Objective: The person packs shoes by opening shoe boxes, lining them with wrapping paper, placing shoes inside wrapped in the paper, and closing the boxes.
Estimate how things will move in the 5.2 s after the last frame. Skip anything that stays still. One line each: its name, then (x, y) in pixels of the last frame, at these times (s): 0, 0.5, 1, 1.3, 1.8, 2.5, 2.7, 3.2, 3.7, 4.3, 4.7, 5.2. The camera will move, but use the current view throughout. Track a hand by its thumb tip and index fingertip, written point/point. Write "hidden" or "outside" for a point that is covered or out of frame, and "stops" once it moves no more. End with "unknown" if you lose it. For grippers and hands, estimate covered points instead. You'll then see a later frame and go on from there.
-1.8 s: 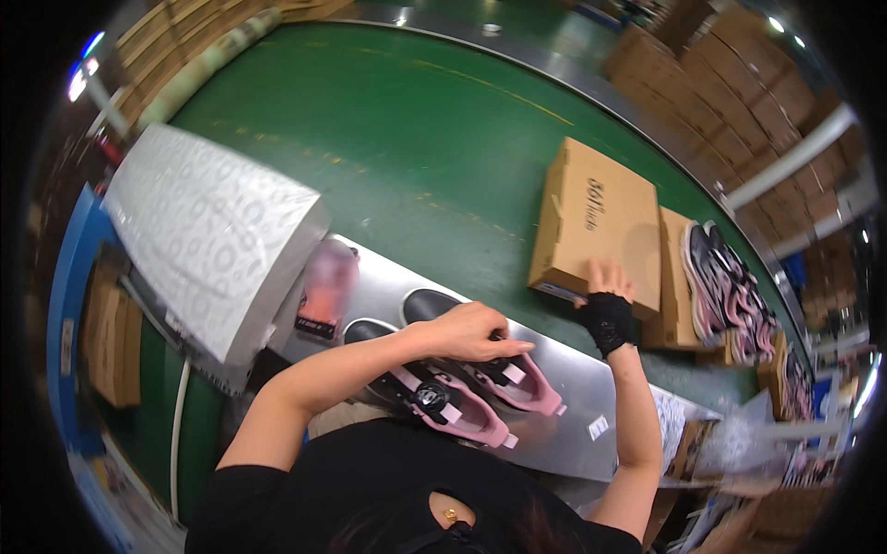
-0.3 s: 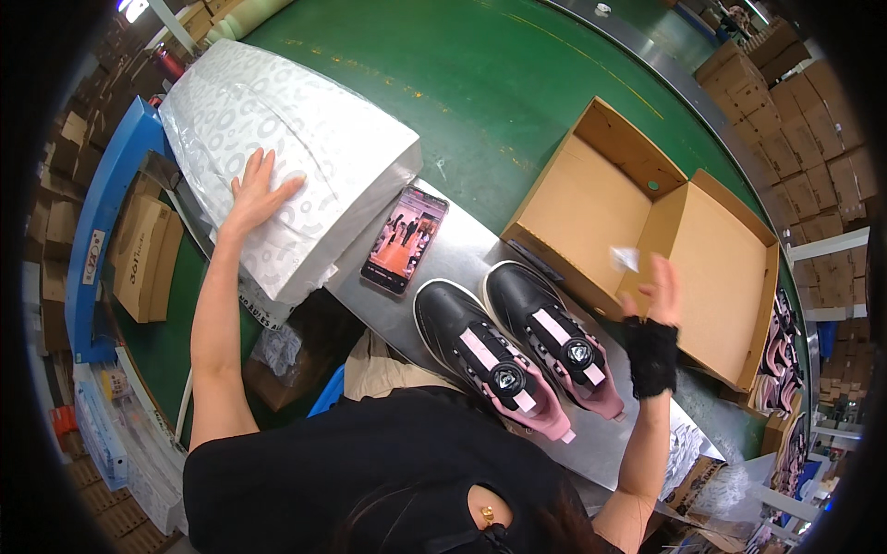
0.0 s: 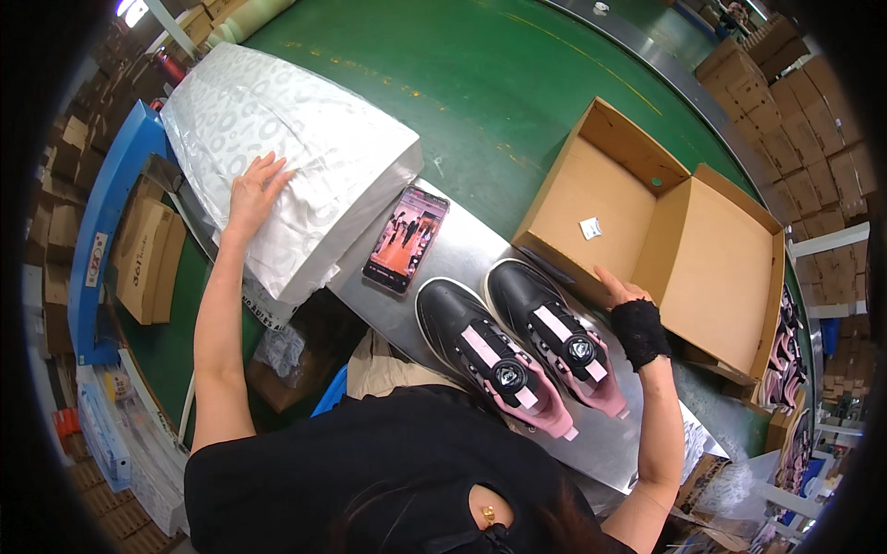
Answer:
brown cardboard shoe box: (649, 238) (652, 236) (669, 281) stops
black and pink sneaker: (495, 360) (495, 360) (495, 360) (495, 360) (495, 360) (502, 301) (707, 140) (609, 170) (523, 212) hidden hidden hidden
black and pink sneaker: (557, 337) (557, 337) (557, 337) (557, 337) (557, 337) (557, 337) (557, 337) (557, 337) (557, 337) (574, 353) (605, 280) (591, 154)
white patterned wrapping paper sheet: (284, 159) (247, 104) (651, 140) (648, 169) (659, 232) (634, 168) (581, 162) (572, 153) (630, 185) (647, 208) stops
left hand: (288, 181)/(279, 156) (165, 48)/(177, 42) (802, 179)/(772, 129) (614, 203)/(628, 152) (519, 138)/(499, 156) (484, 148)/(488, 139) (471, 133)/(470, 132) (478, 39)/(474, 52) (579, 187)/(578, 167) (538, 330)/(568, 270) (537, 309)/(550, 250) (593, 139)/(578, 155)
right hand: (617, 297)/(599, 269) (620, 297)/(604, 270) (751, 221)/(755, 216) (818, 344)/(818, 339) (786, 400)/(785, 391) (574, 407)/(585, 395) (726, 255)/(712, 242) (609, 218)/(614, 225) (638, 263)/(660, 237) (623, 373)/(615, 371) (639, 347)/(623, 344) (605, 356)/(601, 339)

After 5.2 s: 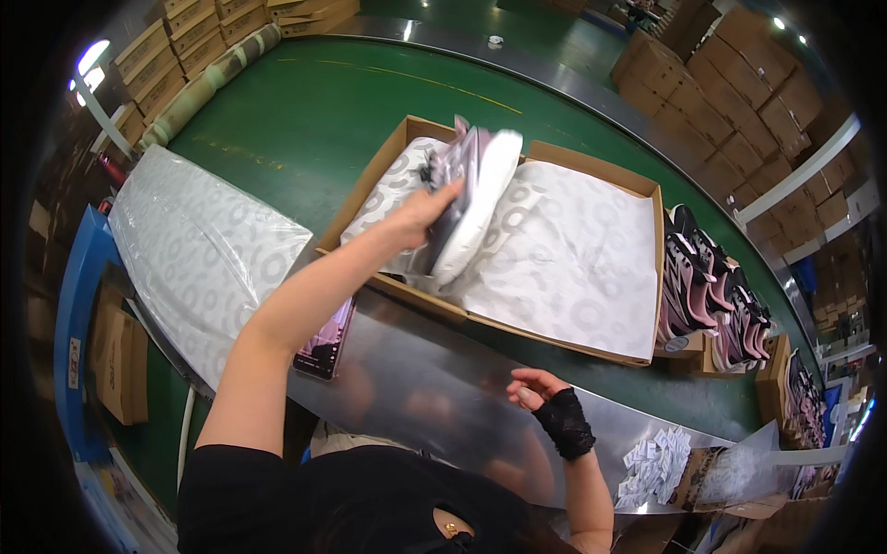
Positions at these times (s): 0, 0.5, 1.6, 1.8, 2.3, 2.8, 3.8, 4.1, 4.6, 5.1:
brown cardboard shoe box: (499, 242) (498, 221) (307, 209) (139, 315) (165, 458) (155, 442) (152, 465) stops
brown cardboard shoe box: (682, 346) (682, 346) (682, 346) (682, 346) (682, 346) (682, 346) (682, 346) (682, 346) (682, 346) (603, 252)
black and pink sneaker: (468, 201) (499, 207) hidden hidden hidden hidden hidden hidden hidden hidden
black and pink sneaker: (682, 284) (682, 284) (682, 284) (682, 284) (682, 284) (661, 272) (603, 339) (504, 455) (468, 456) (482, 461)
black and pink sneaker: (707, 266) (707, 266) (707, 266) (707, 266) (707, 266) (696, 258) (656, 322) (565, 417) (525, 413) (531, 412)
left hand: (465, 187)/(462, 204) (420, 188)/(431, 195) (184, 265)/(210, 245) (122, 402)/(133, 371) (156, 467)/(167, 453) (152, 451)/(168, 443) (242, 338)/(247, 317) (516, 421)/(517, 368) (527, 433)/(530, 391) (555, 387)/(552, 322)
right hand: (522, 390)/(518, 374) (543, 305)/(561, 267) (605, 314)/(616, 278) (605, 328)/(614, 301) (585, 339)/(590, 319) (692, 290)/(707, 275) (638, 418)/(657, 404) (566, 488)/(592, 462) (553, 497)/(557, 477) (620, 338)/(645, 299)

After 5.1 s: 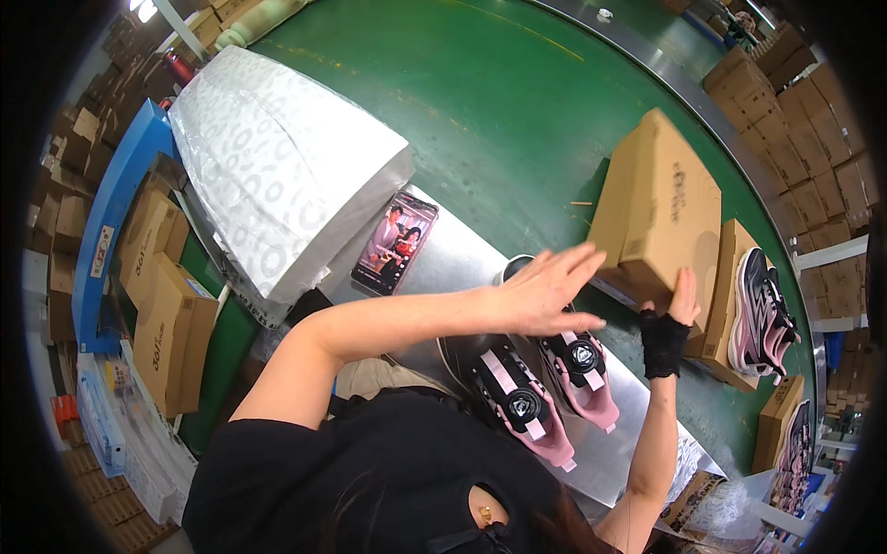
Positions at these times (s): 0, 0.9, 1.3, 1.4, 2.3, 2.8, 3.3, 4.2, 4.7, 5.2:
brown cardboard shoe box: (658, 215) (660, 250) (661, 278) (655, 277) (646, 273) (628, 247) (655, 248) stops
black and pink sneaker: (510, 395) (510, 395) (510, 395) (510, 395) (510, 395) (510, 395) (510, 395) (510, 395) (493, 380) (739, 153)
white patterned wrapping paper sheet: hidden hidden hidden hidden (285, 164) (258, 148) (576, 142) (627, 201) (678, 197) (624, 148)
small white packet: hidden hidden hidden (655, 452) (701, 380) (531, 205) stops
left hand: (595, 325)/(604, 261) (562, 251)/(559, 236) (590, 302)/(582, 283) (583, 307)/(580, 287) (296, 188)/(283, 163) (167, 102)/(177, 101) (685, 93)/(662, 78) (479, 140)/(439, 136) (527, 186)/(526, 180) (481, 169)/(457, 146)
right hand: (659, 305)/(689, 270) (678, 383)/(677, 373) (649, 445)/(658, 443) (643, 446)/(651, 446) (700, 388)/(713, 379) (581, 293)/(572, 266) (622, 220)/(638, 185) (729, 397)/(719, 396) (538, 448)/(542, 437) (763, 205)/(736, 190)

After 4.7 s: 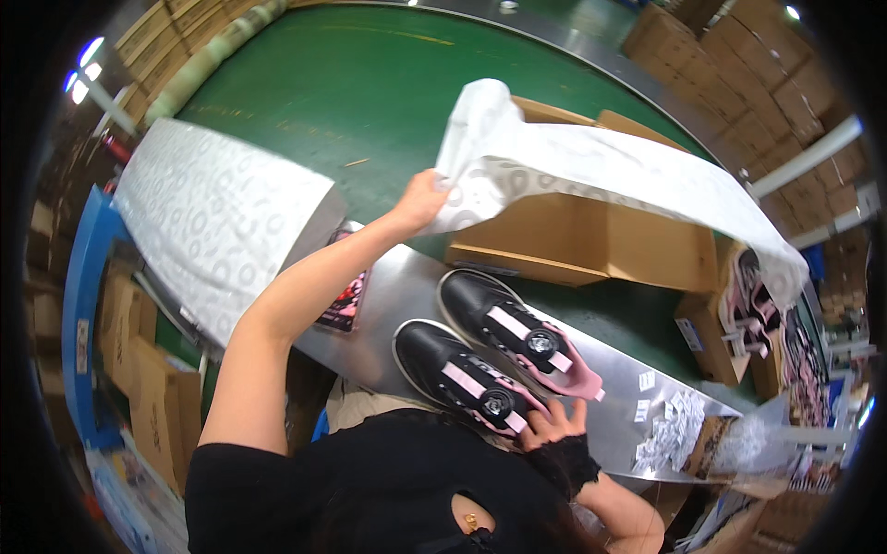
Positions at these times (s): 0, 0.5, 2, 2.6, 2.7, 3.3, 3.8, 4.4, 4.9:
brown cardboard shoe box: (589, 229) (589, 229) (589, 229) (560, 185) (546, 184) (546, 184) (546, 184) (543, 182) (527, 164)
black and pink sneaker: (468, 384) (663, 109) (482, 224) hidden hidden hidden hidden hidden hidden
black and pink sneaker: (520, 332) (520, 332) (520, 332) (520, 332) (520, 332) (544, 300) (508, 133) (549, 162) hidden
white patterned wrapping paper sheet: (610, 166) (539, 135) (555, 153) (568, 178) (553, 175) (550, 180) (550, 180) (550, 180) hidden
left hand: (459, 190)/(458, 184) (407, 189)/(379, 172) (514, 111)/(509, 123) (518, 216)/(519, 189) (488, 225)/(485, 194) (502, 332)/(509, 255) (500, 113)/(489, 125) (453, 126)/(457, 130) (465, 149)/(479, 163)
right hand: (529, 436)/(531, 425) (697, 157)/(666, 147) (548, 213)/(559, 187) (621, 273)/(630, 259) (632, 281)/(642, 267) (614, 347)/(598, 341) (593, 345)/(582, 340) (617, 254)/(634, 216) (604, 254)/(581, 211)

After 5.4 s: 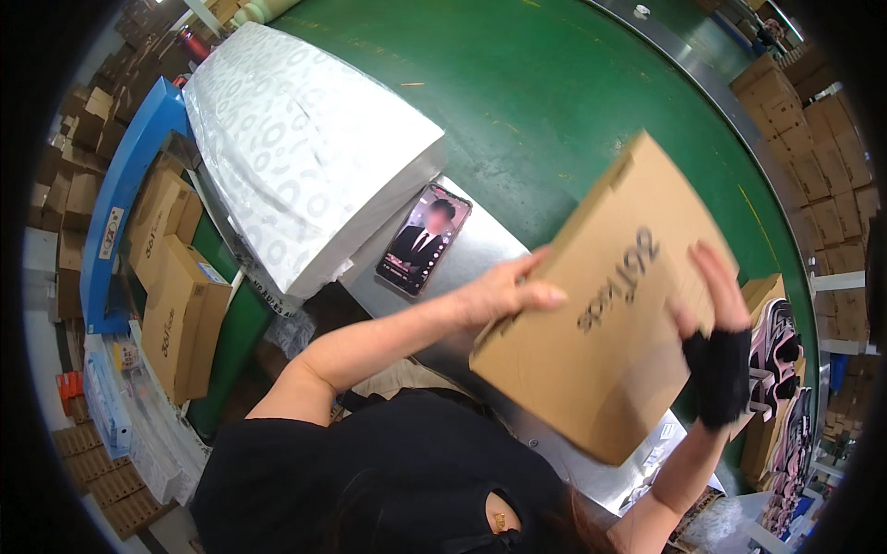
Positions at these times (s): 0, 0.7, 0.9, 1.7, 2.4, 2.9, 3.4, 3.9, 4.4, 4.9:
brown cardboard shoe box: (610, 298) (597, 362) (596, 364) (207, 173) (161, 305) (144, 305) stops
black and pink sneaker: (763, 348) (763, 348) (763, 348) (763, 348) (763, 348) (763, 348) (763, 348) (751, 329) (745, 324) (545, 436)
black and pink sneaker: (772, 382) (772, 382) (772, 382) (772, 382) (772, 382) (772, 382) (772, 382) (750, 382) (762, 359) (608, 399)
small white packet: hidden hidden hidden hidden (664, 440) (659, 449) (596, 407) (506, 363) (506, 365) (620, 347)
left hand: (562, 296)/(568, 263) (563, 352)/(549, 314) (567, 349)/(559, 323) (144, 274)/(172, 241) (136, 306)/(152, 301) (442, 303)/(443, 268) (578, 396)/(583, 379) (516, 356)/(537, 346) (515, 358)/(536, 347) (621, 331)/(634, 320)
right hand: (668, 307)/(695, 251) (647, 207)/(662, 229) (650, 207)/(660, 223) (659, 339)/(664, 337) (637, 363)/(639, 359) (656, 447)/(660, 438) (589, 411)/(597, 402) (771, 374)/(774, 377) (765, 360)/(769, 357) (601, 457)/(610, 444)

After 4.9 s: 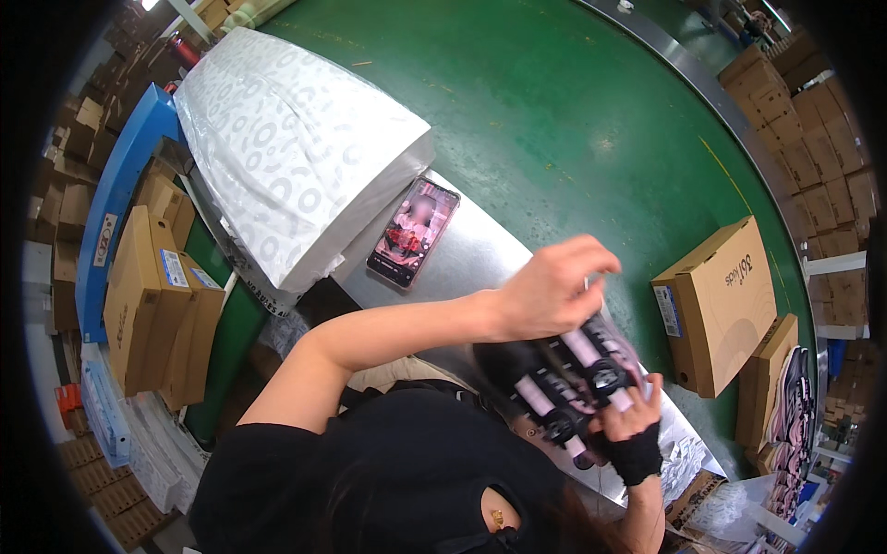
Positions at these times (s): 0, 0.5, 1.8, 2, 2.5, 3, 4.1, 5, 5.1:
brown cardboard shoe box: (717, 305) (717, 305) (666, 268) (666, 268) (660, 255) (659, 251) (695, 322) stops
black and pink sneaker: (538, 399) (534, 398) (534, 398) (534, 398) (534, 398) (534, 398) (534, 398) (709, 245) (701, 232)
black and pink sneaker: (599, 357) (575, 347) (565, 336) stops
white patterned wrapping paper sheet: hidden hidden hidden (292, 145) (293, 146) (256, 65) (655, 221) (684, 233) (672, 231)
small white packet: (589, 284) hidden (579, 263) (579, 263) (579, 263) (579, 263) (579, 263) hidden hidden
left hand: (598, 282)/(611, 270) (605, 319)/(581, 321) (385, 138)/(393, 128) (293, 150)/(284, 135) (301, 154)/(298, 139) (188, 16)/(200, 10) (534, 138)/(492, 100) (519, 140)/(520, 134) (526, 135)/(526, 129)
right hand: (599, 420)/(607, 405) (689, 330)/(713, 303) (685, 437)/(676, 427) (713, 410)/(711, 401) (589, 289)/(580, 256) (580, 282)/(573, 249) (740, 405)/(736, 402) (671, 296)/(667, 306) (670, 271)/(668, 285)

